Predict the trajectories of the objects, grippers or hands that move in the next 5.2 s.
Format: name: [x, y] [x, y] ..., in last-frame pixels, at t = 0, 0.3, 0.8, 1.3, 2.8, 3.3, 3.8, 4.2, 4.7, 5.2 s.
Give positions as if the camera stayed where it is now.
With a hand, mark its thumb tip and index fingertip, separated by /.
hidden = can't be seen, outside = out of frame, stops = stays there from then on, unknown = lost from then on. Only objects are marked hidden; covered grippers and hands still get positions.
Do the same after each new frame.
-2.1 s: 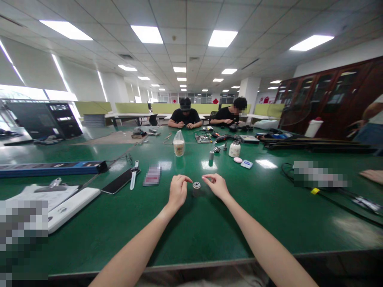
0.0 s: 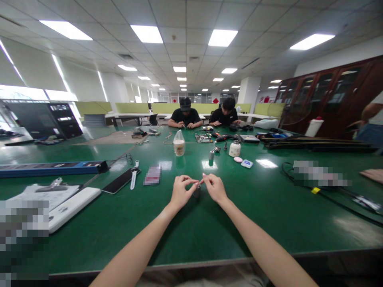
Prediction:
tiny metal screw: [198, 183] [198, 183] [186, 183] [193, 180] [196, 182] [204, 182] [202, 178] [197, 181] stops
left hand: [197, 184]/[198, 182] [197, 183]/[197, 182] [184, 182]/[183, 183] [191, 180]/[191, 180] [184, 179]/[191, 180] [184, 181]/[184, 190] [184, 181]/[184, 190] [185, 181]/[186, 190] [189, 183]/[194, 184] [197, 183]/[197, 183]
right hand: [204, 175]/[199, 182] [206, 174]/[202, 182] [205, 175]/[209, 187] [207, 176]/[210, 186] [197, 182]/[196, 182] [205, 181]/[204, 182] [204, 179]/[202, 178] [198, 181]/[196, 180] [204, 176]/[200, 184] [203, 176]/[201, 187]

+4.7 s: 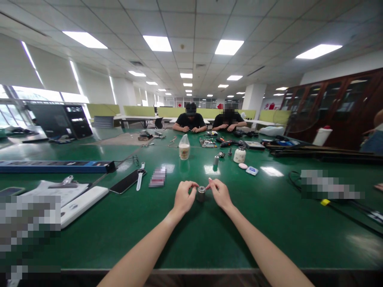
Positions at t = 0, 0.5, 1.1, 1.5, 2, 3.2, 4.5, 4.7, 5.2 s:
tiny metal screw: [202, 188] [203, 187] [192, 185] [191, 187] [202, 186] [202, 179] [201, 185] stops
left hand: [195, 187]/[199, 188] [202, 187]/[202, 187] [191, 184]/[190, 184] [190, 187]/[190, 186] [200, 186]/[201, 185] [190, 183]/[193, 190] [192, 187]/[195, 193] stops
right hand: [209, 180]/[205, 189] [209, 181]/[206, 192] [208, 181]/[205, 193] [208, 181]/[206, 192] [207, 181]/[205, 192] [204, 180]/[203, 181] [203, 185]/[201, 184] stops

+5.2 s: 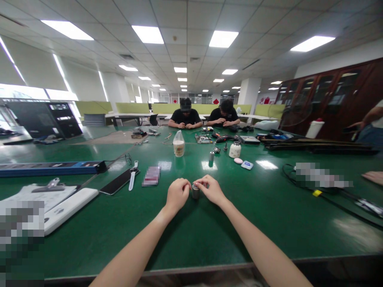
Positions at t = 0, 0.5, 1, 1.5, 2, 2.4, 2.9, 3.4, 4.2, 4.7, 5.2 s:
tiny metal screw: [195, 183] [198, 184] [184, 181] [189, 181] [198, 183] [196, 182] [203, 179] [204, 182] [195, 183] [198, 183] [183, 185]
left hand: [186, 185]/[191, 190] [196, 185]/[197, 184] [184, 181]/[183, 180] [188, 181]/[187, 182] [198, 183]/[198, 182] [189, 178]/[192, 174] [184, 180]/[189, 183] [182, 180]/[186, 185] [185, 182]/[190, 183] [196, 185]/[197, 183] [182, 184]/[182, 183]
right hand: [196, 183]/[194, 184] [211, 178]/[207, 185] [210, 178]/[212, 186] [209, 178]/[212, 186] [208, 179]/[210, 187] [201, 183]/[197, 182] [204, 178]/[203, 178] [206, 182]/[206, 181] [196, 184]/[195, 183] [205, 175]/[200, 179] [205, 174]/[201, 181]

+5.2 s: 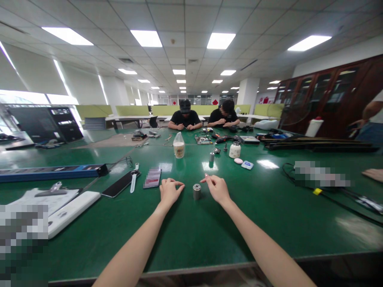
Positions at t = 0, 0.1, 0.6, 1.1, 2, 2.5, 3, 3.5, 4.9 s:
tiny metal screw: [184, 186] [184, 185] [198, 184] [197, 184] [205, 183] [196, 183] stops
left hand: [183, 185]/[183, 184] [183, 186]/[183, 185] [196, 184]/[197, 182] [190, 181]/[192, 175] [186, 181]/[190, 179] [188, 182]/[192, 180] [197, 186]/[198, 183] stops
right hand: [206, 175]/[201, 182] [206, 175]/[201, 182] [206, 175]/[201, 181] [199, 183]/[198, 183] [206, 183]/[207, 182] [198, 183]/[196, 183] [205, 176]/[202, 185] stops

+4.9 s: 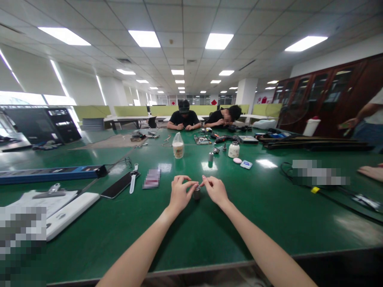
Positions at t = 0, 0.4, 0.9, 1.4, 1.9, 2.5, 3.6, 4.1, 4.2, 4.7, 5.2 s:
tiny metal screw: [198, 183] [195, 185] [202, 179] [204, 183] [201, 185] [197, 183] [198, 184] [188, 177] [186, 181] [191, 179] [198, 183]
left hand: [195, 184]/[197, 182] [185, 180]/[190, 178] [183, 182]/[188, 186] [184, 184]/[188, 189] [184, 184]/[188, 191] [184, 184]/[188, 191] [197, 186]/[198, 185] [188, 179]/[188, 178] [185, 181]/[185, 181] [190, 180]/[191, 180] [197, 184]/[198, 183]
right hand: [203, 177]/[200, 186] [197, 185]/[196, 185] [203, 179]/[203, 180] [205, 182]/[206, 182] [202, 185]/[202, 184] [199, 184]/[198, 184] [203, 179]/[204, 182] stops

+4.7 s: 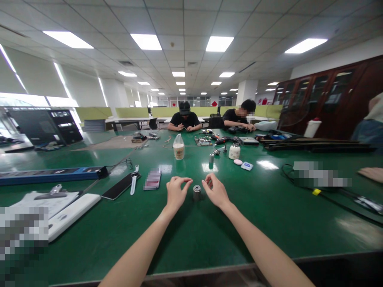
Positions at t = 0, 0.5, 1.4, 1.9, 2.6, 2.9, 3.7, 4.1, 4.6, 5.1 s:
tiny metal screw: [192, 181] [199, 184] [196, 186] [204, 181] [205, 181] [196, 184] [198, 185] [186, 188] [197, 184] [198, 186]
left hand: [191, 182]/[192, 181] [198, 186]/[199, 185] [187, 182]/[189, 181] [187, 182]/[190, 182] [189, 183]/[191, 183] [191, 184]/[193, 184] [196, 185]/[197, 184] [185, 187]/[184, 187] [195, 185]/[196, 185] [197, 186]/[198, 186]
right hand: [204, 181]/[206, 183] [205, 182]/[204, 181] [196, 186]/[196, 187] [205, 180]/[205, 181] [206, 182]/[206, 182] [197, 185]/[195, 185] [206, 180]/[202, 176] [206, 181]/[202, 177] [205, 183]/[200, 180] [204, 184]/[200, 181]

